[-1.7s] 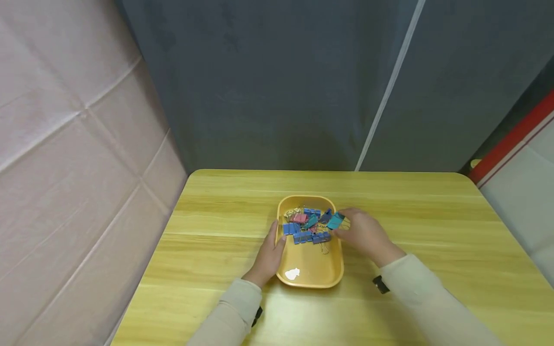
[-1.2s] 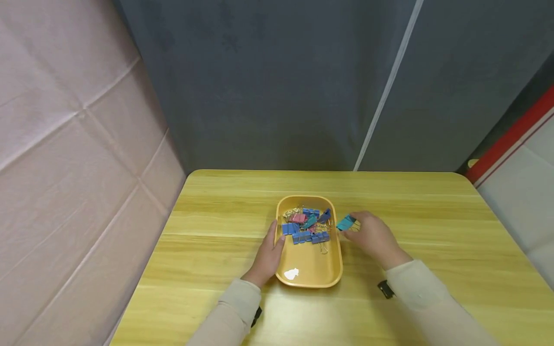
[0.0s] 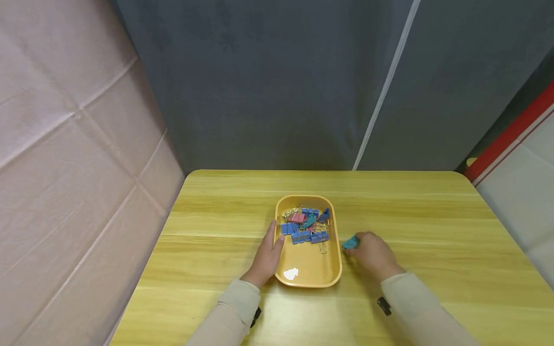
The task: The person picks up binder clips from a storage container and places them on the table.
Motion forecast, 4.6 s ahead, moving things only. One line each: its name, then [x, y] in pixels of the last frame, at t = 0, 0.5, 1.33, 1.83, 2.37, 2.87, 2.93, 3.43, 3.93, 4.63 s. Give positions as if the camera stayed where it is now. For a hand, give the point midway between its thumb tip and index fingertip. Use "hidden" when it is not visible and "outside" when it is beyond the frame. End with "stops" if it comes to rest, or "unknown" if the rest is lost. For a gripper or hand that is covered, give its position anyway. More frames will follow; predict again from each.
right hand: [352, 250] [352, 257] [353, 259] [353, 257] [355, 254] [353, 241] [352, 240] [348, 234] [333, 232] [315, 240]

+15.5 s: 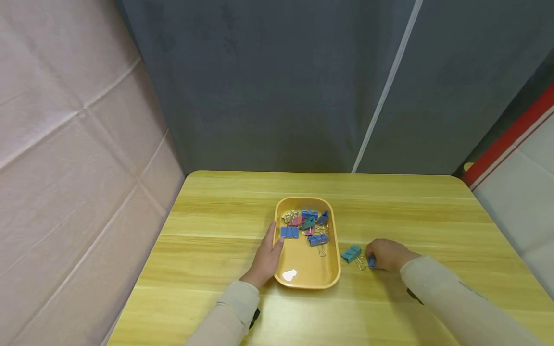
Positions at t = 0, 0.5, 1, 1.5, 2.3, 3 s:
right hand: [376, 267] [375, 267] [374, 268] [374, 266] [357, 237] [329, 237]

